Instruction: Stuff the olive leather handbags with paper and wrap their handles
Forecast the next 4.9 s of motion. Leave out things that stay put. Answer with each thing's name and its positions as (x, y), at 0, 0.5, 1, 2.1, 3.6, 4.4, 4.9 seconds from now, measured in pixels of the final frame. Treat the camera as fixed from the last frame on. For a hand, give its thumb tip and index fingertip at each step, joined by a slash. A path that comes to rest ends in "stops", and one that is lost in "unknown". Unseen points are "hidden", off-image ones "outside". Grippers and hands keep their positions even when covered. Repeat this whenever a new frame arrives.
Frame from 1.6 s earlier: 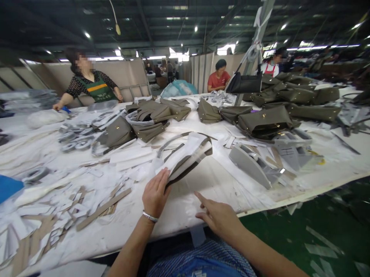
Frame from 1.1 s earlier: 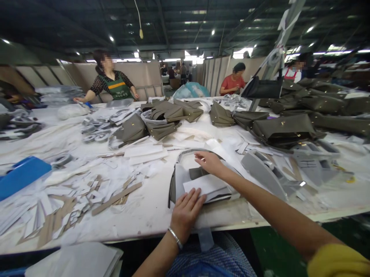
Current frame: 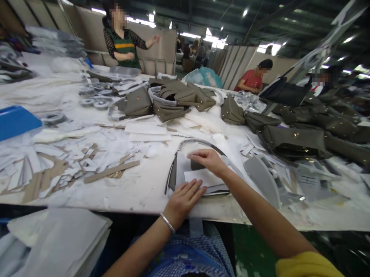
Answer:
left hand: (197, 197)/(205, 188) (190, 195)/(199, 186) (191, 195)/(200, 184) (192, 195)/(199, 185) (189, 193)/(199, 183) (188, 193)/(195, 182) (190, 192)/(198, 180)
right hand: (191, 157)/(188, 155) (203, 187)/(191, 183) (202, 165)/(199, 162) (202, 192)/(195, 180) (210, 199)/(200, 200) (185, 173)/(188, 170) (190, 167)/(191, 165)

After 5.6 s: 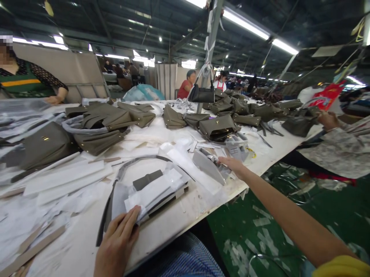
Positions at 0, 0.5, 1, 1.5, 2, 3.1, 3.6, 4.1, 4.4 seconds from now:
piece of clear tape: hidden (235, 166) (235, 179) (206, 198) (128, 198) (131, 200) (127, 177) (128, 191) (127, 191)
right hand: (217, 157)/(216, 164) (248, 164)/(243, 168) (238, 180)/(236, 181) (211, 194)/(205, 196) (135, 201)/(138, 196) (130, 195)/(133, 185) (127, 180)/(132, 177) (122, 186)/(131, 187) (122, 188)/(130, 188)

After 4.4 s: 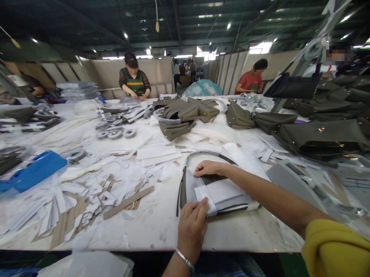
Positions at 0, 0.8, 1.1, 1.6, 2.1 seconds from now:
right hand: (194, 176)/(197, 178) (194, 174)/(196, 175) (194, 172)/(194, 174) (195, 172)/(195, 174) (197, 169)/(197, 172)

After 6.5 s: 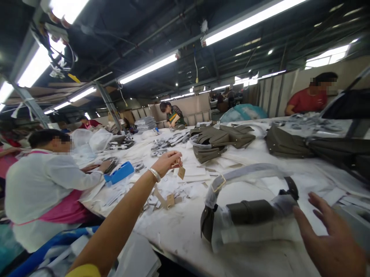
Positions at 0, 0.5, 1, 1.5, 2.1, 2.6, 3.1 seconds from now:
olive leather handbag with white wrapping: (250, 215) (244, 218) (241, 214) stops
brown hang tag with string: (182, 172) (208, 192) (247, 223) (216, 232) (216, 202) (217, 208) (207, 218)
left hand: (184, 155)/(181, 160) (249, 192)/(245, 187) (234, 181)/(229, 181) (210, 189)/(205, 172) (200, 198)/(200, 176) (207, 211)/(211, 190) (205, 219)/(195, 191)

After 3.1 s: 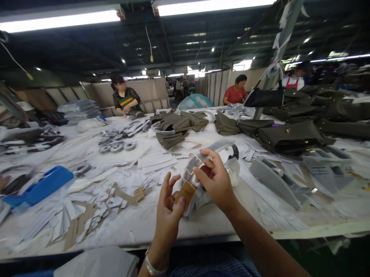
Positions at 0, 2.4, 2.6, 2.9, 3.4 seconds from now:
brown hang tag with string: (185, 195) hidden hidden (190, 201) (190, 201)
coiled strap in white wrap: hidden hidden (165, 140) (204, 147) (216, 159)

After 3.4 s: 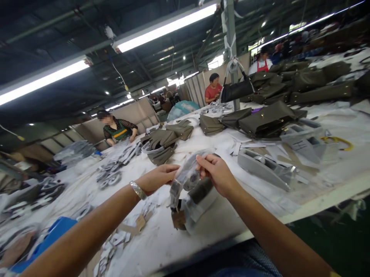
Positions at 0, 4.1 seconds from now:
olive leather handbag with white wrapping: (195, 194) (186, 204)
left hand: (187, 173)/(189, 177) (174, 188)/(177, 185)
right hand: (197, 156)/(198, 168) (180, 195)/(180, 197)

